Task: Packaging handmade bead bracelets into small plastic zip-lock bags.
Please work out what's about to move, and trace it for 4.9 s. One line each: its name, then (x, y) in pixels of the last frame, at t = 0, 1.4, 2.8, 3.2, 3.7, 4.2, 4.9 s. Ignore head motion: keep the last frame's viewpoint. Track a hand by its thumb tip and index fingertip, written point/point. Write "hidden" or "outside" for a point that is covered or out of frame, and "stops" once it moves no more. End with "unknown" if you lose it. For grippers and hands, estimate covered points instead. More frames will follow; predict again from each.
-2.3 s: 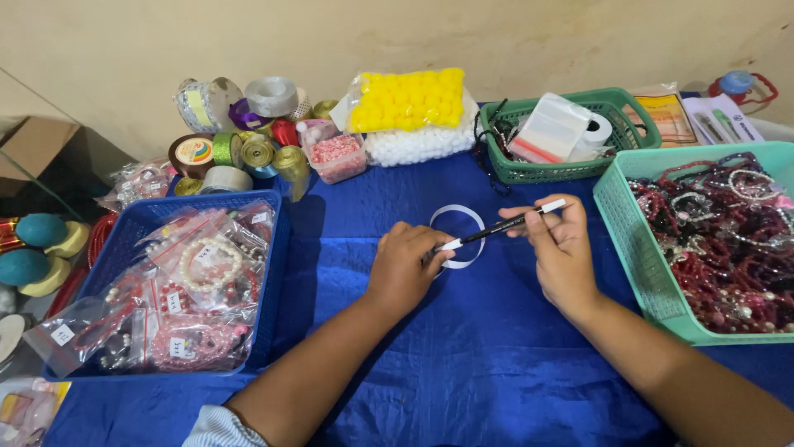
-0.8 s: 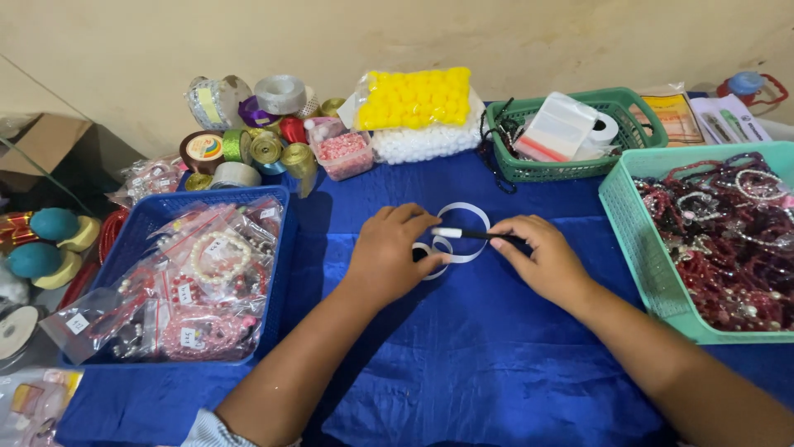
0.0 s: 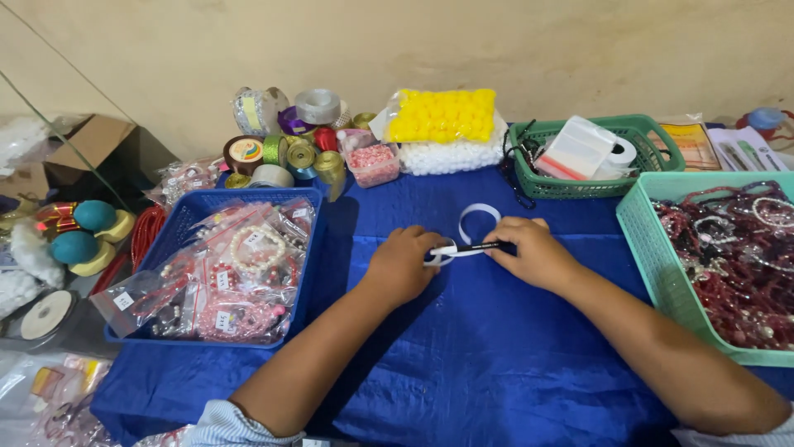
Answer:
black marker with white cap: (471, 248) (446, 191) hidden (467, 192) stops
small white label roll with loose strip: (438, 255) (408, 191) (398, 195) stops
left hand: (436, 272)/(448, 245) (402, 205)/(401, 176) (487, 194)/(485, 171) (543, 169)/(546, 167) (545, 173)/(544, 170) (550, 171)/(551, 172) (537, 163)/(539, 165)
right hand: (489, 255)/(489, 248) (458, 203)/(458, 186) (501, 184)/(505, 175) (574, 175)/(575, 171) (566, 184)/(567, 177) (574, 179)/(570, 176) (565, 165)/(563, 162)

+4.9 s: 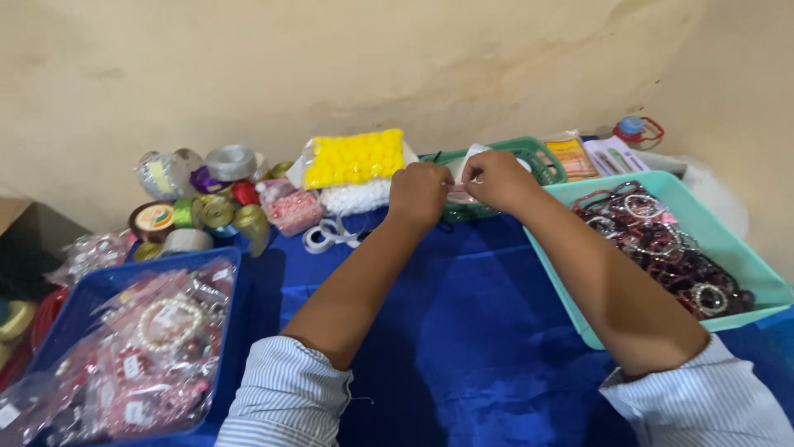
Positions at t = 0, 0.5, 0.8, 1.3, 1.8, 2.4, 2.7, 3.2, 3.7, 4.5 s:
small clear zip-lock bag: (457, 189) (408, 246) (396, 265) (390, 263) (383, 260) (388, 249) (383, 252) stops
left hand: (444, 186)/(447, 188) (400, 249)/(400, 245) (392, 277)/(389, 274) (390, 282)/(393, 272) (388, 274)/(389, 263) (400, 283)/(390, 286) (399, 280)/(392, 278) (396, 280)/(393, 278) (395, 281)/(393, 279) (399, 290)/(391, 288)
right hand: (469, 185)/(468, 182) (423, 247)/(422, 243) (410, 279)/(409, 272) (404, 293)/(402, 268) (406, 289)/(399, 273) (410, 275)/(408, 268) (405, 280)/(406, 275) (406, 281)/(408, 277) (408, 280)/(409, 278) (420, 271)/(409, 267)

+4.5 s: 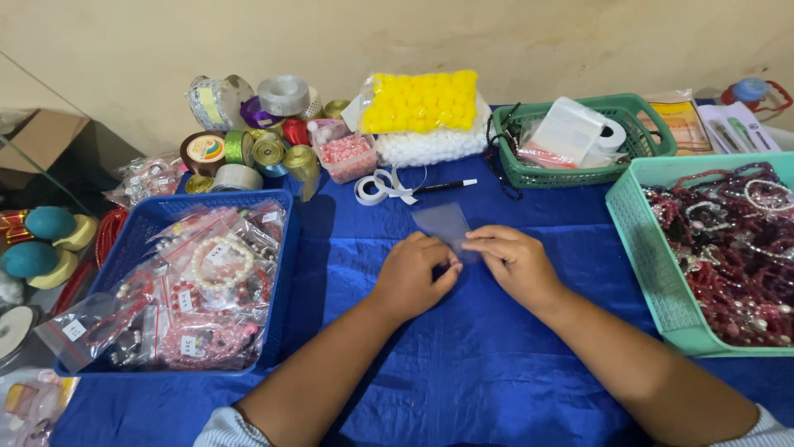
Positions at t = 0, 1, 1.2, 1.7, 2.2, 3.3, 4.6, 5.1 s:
small clear zip-lock bag: (444, 230) (454, 260) (459, 258) (459, 256) (451, 256) (461, 268) stops
left hand: (458, 270)/(449, 267) (453, 270)/(448, 250) (465, 268)/(443, 214) (438, 245)/(436, 242) (430, 243)/(438, 233) (655, 244)/(659, 232) (749, 266)/(724, 255) (728, 236)/(720, 234)
right hand: (482, 250)/(471, 245) (474, 254)/(466, 245) (484, 244)/(476, 237) (487, 238)/(481, 232) (481, 241)/(477, 239) (693, 233)/(695, 216) (755, 266)/(744, 258) (745, 258)/(749, 249)

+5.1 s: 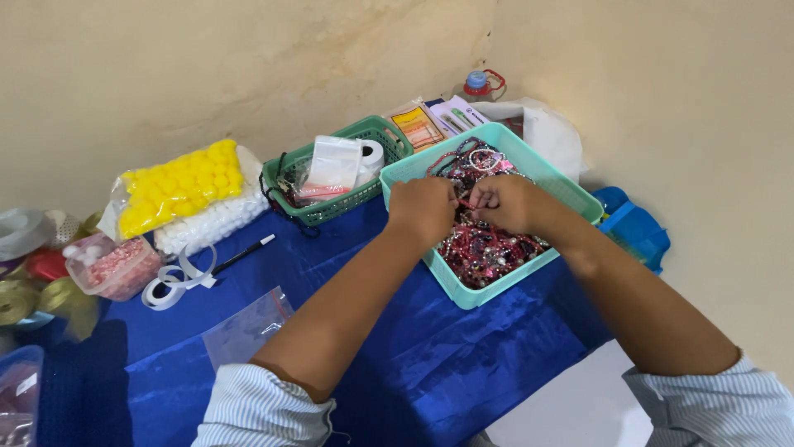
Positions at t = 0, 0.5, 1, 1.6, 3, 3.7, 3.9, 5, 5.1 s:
small clear zip-lock bag: (248, 330) (248, 330) (248, 330) (248, 330) (230, 324) (231, 323) (231, 323) (242, 329) (240, 330)
red bead bracelet: (463, 206) (429, 203) (357, 225) (278, 306) (260, 287) (261, 286) stops
left hand: (451, 207)/(449, 207) (414, 191)/(407, 191) (325, 213)/(323, 210) (237, 302)/(237, 300) (217, 312)/(220, 303) (218, 311)/(230, 298) (250, 332)/(217, 282) (248, 321)/(234, 289) (243, 319)/(234, 290)
right hand: (474, 218)/(474, 209) (444, 191)/(443, 187) (358, 202)/(358, 195) (275, 286)/(274, 278) (271, 300)/(263, 285) (262, 306)/(262, 300) (264, 307)/(269, 301) stops

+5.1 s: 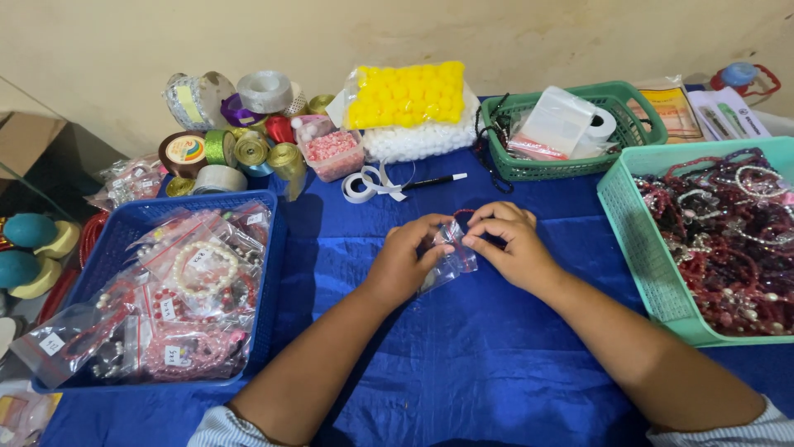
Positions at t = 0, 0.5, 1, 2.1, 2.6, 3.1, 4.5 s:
small clear zip-lock bag: (445, 260) (435, 248) (436, 248) (446, 263) (443, 277) (451, 275) (453, 275)
left hand: (453, 251)/(452, 221) (436, 237)/(438, 217) (436, 236)/(438, 216) (451, 255)/(450, 217) (453, 253)/(454, 231) (455, 244)/(450, 229) (445, 233)/(455, 228)
right hand: (466, 244)/(472, 239) (484, 243)/(483, 213) (485, 233)/(484, 223) (477, 248)/(471, 229) (475, 241)/(469, 211) (496, 224)/(481, 194) (490, 219)/(486, 197)

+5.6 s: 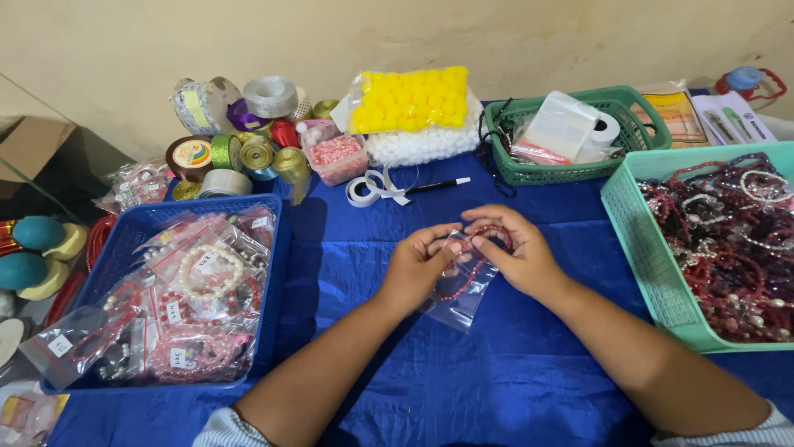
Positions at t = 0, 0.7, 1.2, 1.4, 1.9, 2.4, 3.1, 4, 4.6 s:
small clear zip-lock bag: (460, 287) (461, 284) (461, 288) (460, 288) (460, 286) (457, 284) (462, 256) (459, 267) (453, 273)
red bead bracelet: (471, 262) (463, 263) (462, 272) (462, 272) (460, 272) (459, 272) (468, 253) (461, 269) (452, 271)
left hand: (455, 248)/(461, 229) (455, 249)/(461, 229) (460, 253)/(466, 239) (457, 252)/(462, 238) (454, 247)/(458, 233) (453, 245)/(457, 236) (457, 271)/(461, 261) (463, 243)/(459, 241) (451, 235)/(455, 235)
right hand: (476, 242)/(469, 215) (488, 229)/(477, 222) (483, 234)/(473, 234) (480, 238)/(470, 228) (480, 239)/(470, 222) (473, 245)/(470, 237) (482, 231)/(472, 226) (467, 234)/(457, 232) (468, 234)/(470, 210)

